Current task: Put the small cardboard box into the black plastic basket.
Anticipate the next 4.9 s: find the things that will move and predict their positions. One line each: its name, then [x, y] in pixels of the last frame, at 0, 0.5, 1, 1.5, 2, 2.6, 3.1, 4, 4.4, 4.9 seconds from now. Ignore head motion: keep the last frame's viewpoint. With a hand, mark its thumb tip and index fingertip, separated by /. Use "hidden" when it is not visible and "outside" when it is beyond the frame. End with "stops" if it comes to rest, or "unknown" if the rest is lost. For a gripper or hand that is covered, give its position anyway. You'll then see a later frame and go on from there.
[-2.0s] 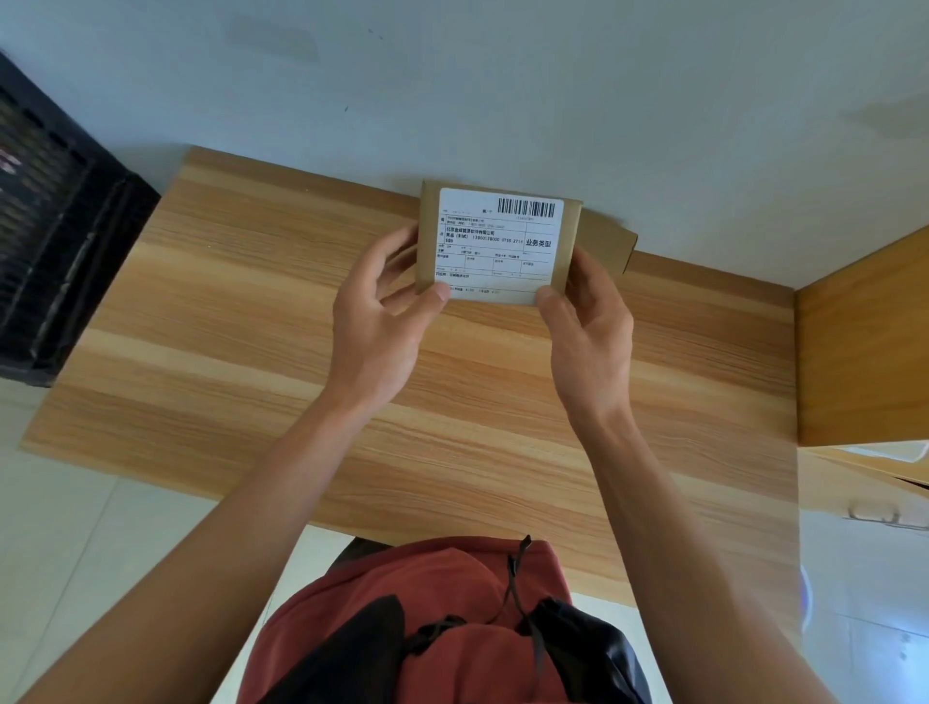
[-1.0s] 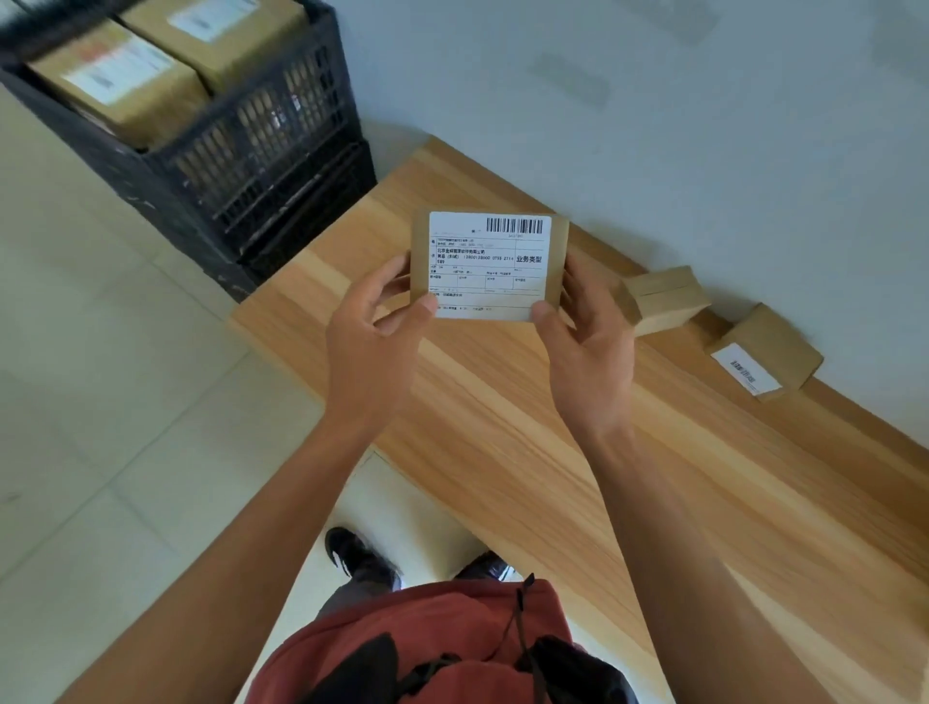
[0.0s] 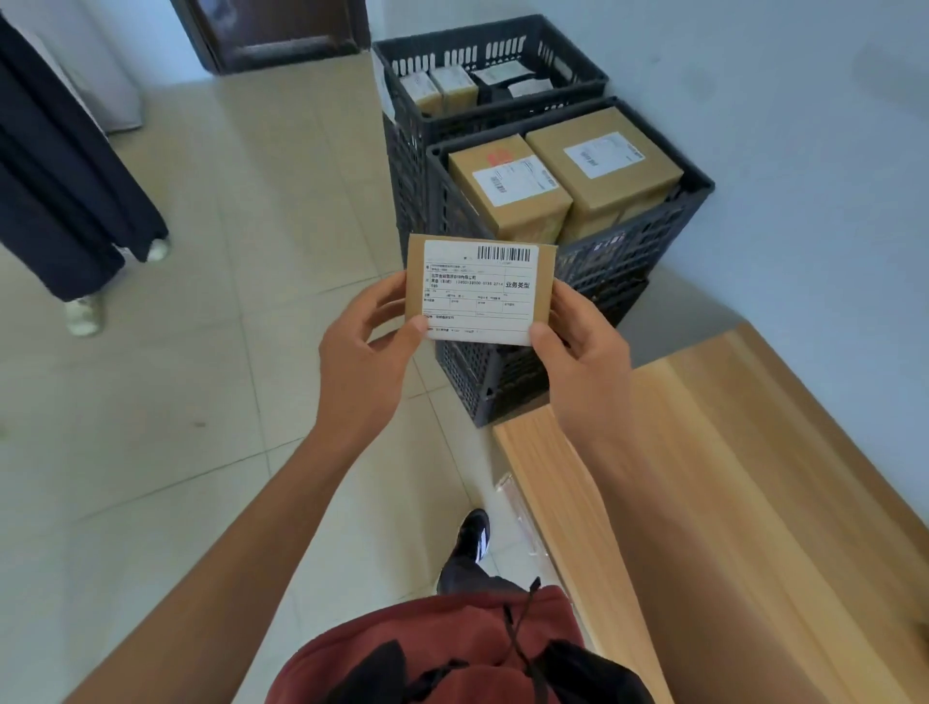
small cardboard box with white label: [480, 290] [456, 151] [377, 67] [409, 40] [430, 18] [444, 27] [467, 54] [475, 83] stops
left hand: [417, 319]/[412, 273] [398, 176]/[393, 139] [331, 90]/[330, 56] [370, 51]/[377, 24] [396, 21]/outside [416, 22]/[430, 16] [443, 48]/[456, 44] [453, 74]/[466, 78] [453, 80]/[465, 83] [456, 82]/[468, 85]
right hand: [540, 330]/[543, 276] [505, 184]/[508, 134] [413, 94]/[422, 63] [434, 68]/[447, 43] [450, 45]/[463, 27] [451, 49]/[469, 37] [469, 71]/[488, 63] [477, 99]/[496, 102] stops

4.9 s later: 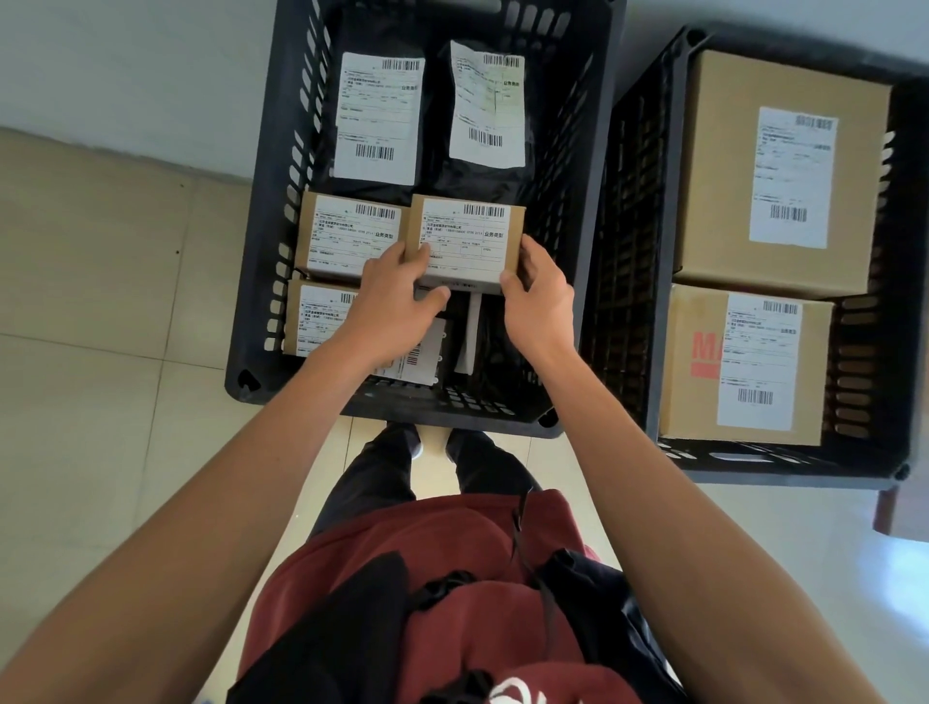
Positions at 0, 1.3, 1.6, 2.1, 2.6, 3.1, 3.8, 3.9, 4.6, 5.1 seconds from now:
small cardboard box with white label: [464, 242] [464, 235] [463, 236] [461, 237] [459, 236] [455, 241] [457, 245] [459, 247] [458, 290] [460, 307]
left hand: [443, 284]/[421, 243] [440, 297]/[423, 237] [442, 297]/[423, 234] [433, 308]/[428, 242] [432, 306]/[429, 239] [424, 294]/[421, 242] [428, 293]/[422, 248] [427, 292]/[423, 248] [406, 312]/[410, 280] [413, 325]/[409, 280]
right hand: [508, 276]/[520, 235] [513, 270]/[521, 227] [515, 267]/[526, 226] [506, 273]/[521, 226] [506, 266]/[519, 216] [498, 274]/[521, 225] [498, 283]/[525, 237] [500, 284]/[527, 237] [508, 311]/[531, 269] [509, 315]/[533, 266]

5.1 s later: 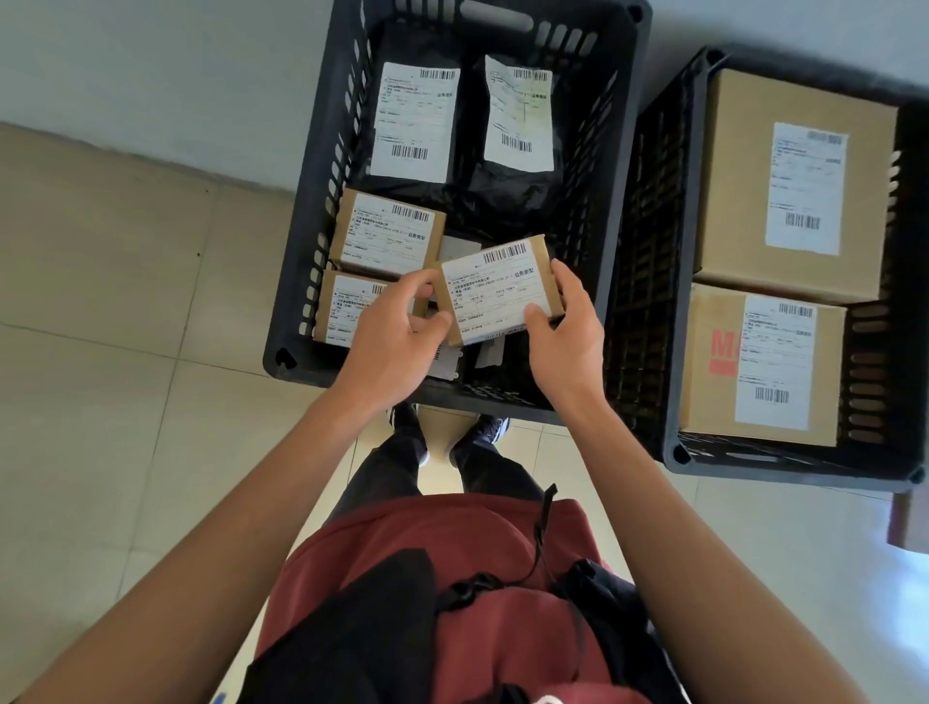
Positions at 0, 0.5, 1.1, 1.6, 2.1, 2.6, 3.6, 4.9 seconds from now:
small cardboard box with white label: [496, 290] [497, 284] [479, 267] [478, 258] [478, 259] [479, 265] [607, 333] hidden
left hand: [447, 311]/[444, 269] [461, 326]/[442, 292] [464, 322]/[446, 293] [456, 343]/[450, 298] [453, 349]/[451, 294] [454, 332]/[451, 293] outside outside
right hand: [537, 307]/[561, 261] [548, 273]/[526, 226] [517, 247]/[491, 215] [512, 238]/[499, 211] [516, 239]/[501, 214] [514, 256]/[513, 222] outside outside

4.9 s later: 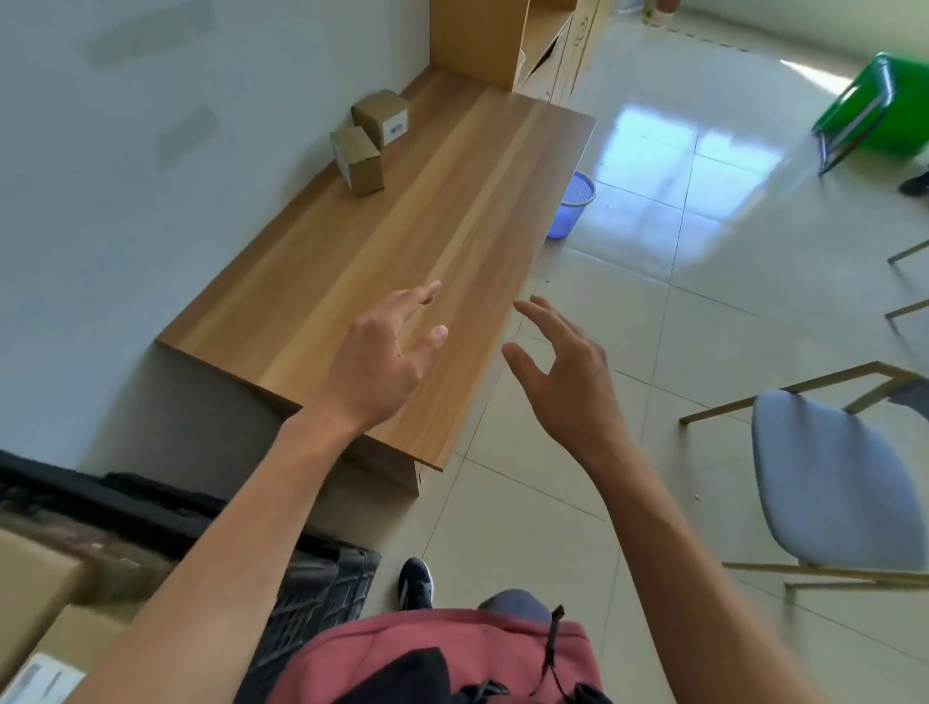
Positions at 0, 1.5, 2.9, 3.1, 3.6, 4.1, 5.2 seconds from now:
small cardboard box with white label: [382, 118] [382, 118] [382, 118] [382, 118] [397, 115] [416, 107] [435, 72]
left hand: [443, 324]/[437, 277] [473, 87]/[457, 75] [398, 115]/[371, 125] [397, 114]/[385, 115] [409, 107]/[399, 106] [435, 103]/[414, 104] [461, 65]/[421, 51]
right hand: [506, 349]/[515, 302] [513, 90]/[505, 73] [424, 102]/[404, 90] [419, 106]/[400, 94] [431, 101]/[415, 90] [454, 86]/[435, 72] [473, 65]/[460, 67]

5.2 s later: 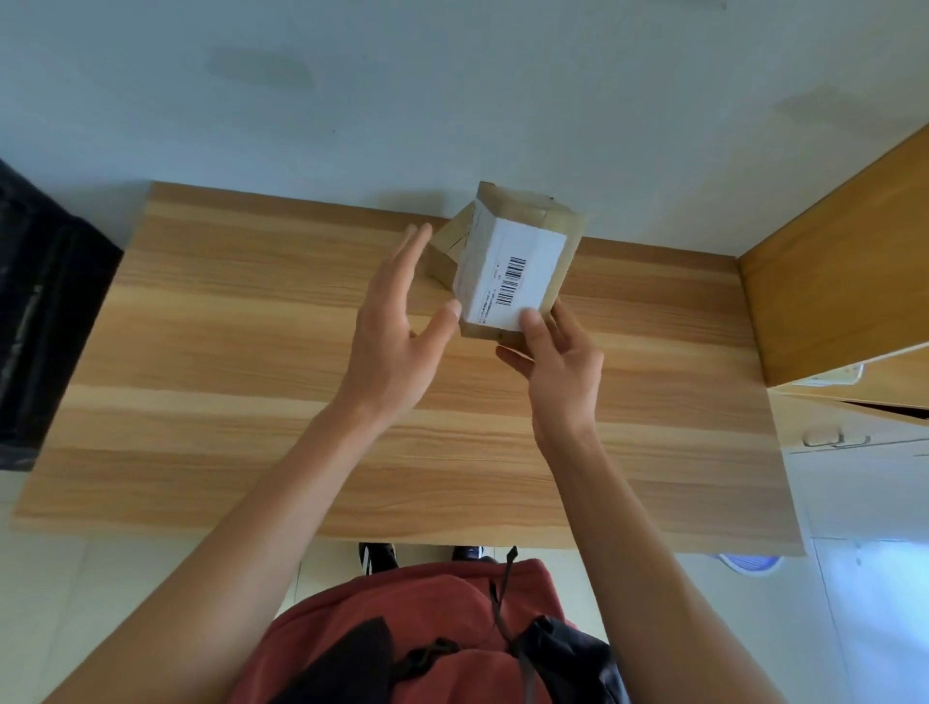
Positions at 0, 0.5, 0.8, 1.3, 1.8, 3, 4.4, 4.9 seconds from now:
small cardboard box with white label: [515, 266] [492, 241] [446, 252] [460, 240] [309, 304] outside outside outside
left hand: [457, 299]/[424, 227] [473, 294]/[422, 228] [437, 313]/[394, 232] [430, 308]/[360, 230] [244, 371]/[200, 335] outside outside outside
right hand: [531, 316]/[527, 298] [496, 310]/[482, 294] [543, 285]/[565, 265] [519, 268]/[516, 244] [357, 316]/[354, 280] outside outside outside

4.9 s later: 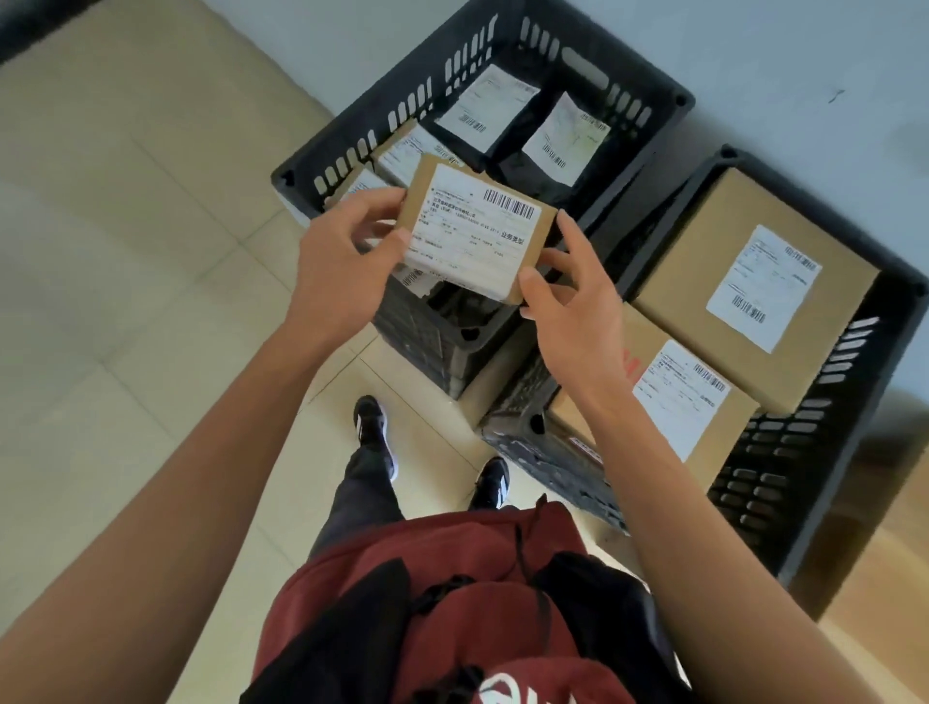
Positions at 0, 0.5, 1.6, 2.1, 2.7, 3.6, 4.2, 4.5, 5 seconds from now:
small cardboard box with white label: [475, 231] [440, 211] [414, 239] [419, 250] [421, 254] [414, 245] [439, 184] [469, 113] [515, 52]
left hand: [400, 226]/[414, 196] [385, 195]/[404, 164] [375, 209]/[398, 186] [380, 219]/[407, 200] [387, 221]/[410, 207] [379, 212]/[404, 199] [394, 157]/[413, 133] [430, 101]/[436, 81] [481, 61]/[493, 21]
right hand: [529, 272]/[568, 213] [481, 242]/[516, 202] [449, 264]/[473, 237] [453, 276]/[477, 249] [457, 283]/[469, 262] [452, 270]/[468, 245] [478, 205]/[511, 165] [493, 158]/[536, 125] [523, 93]/[559, 71]

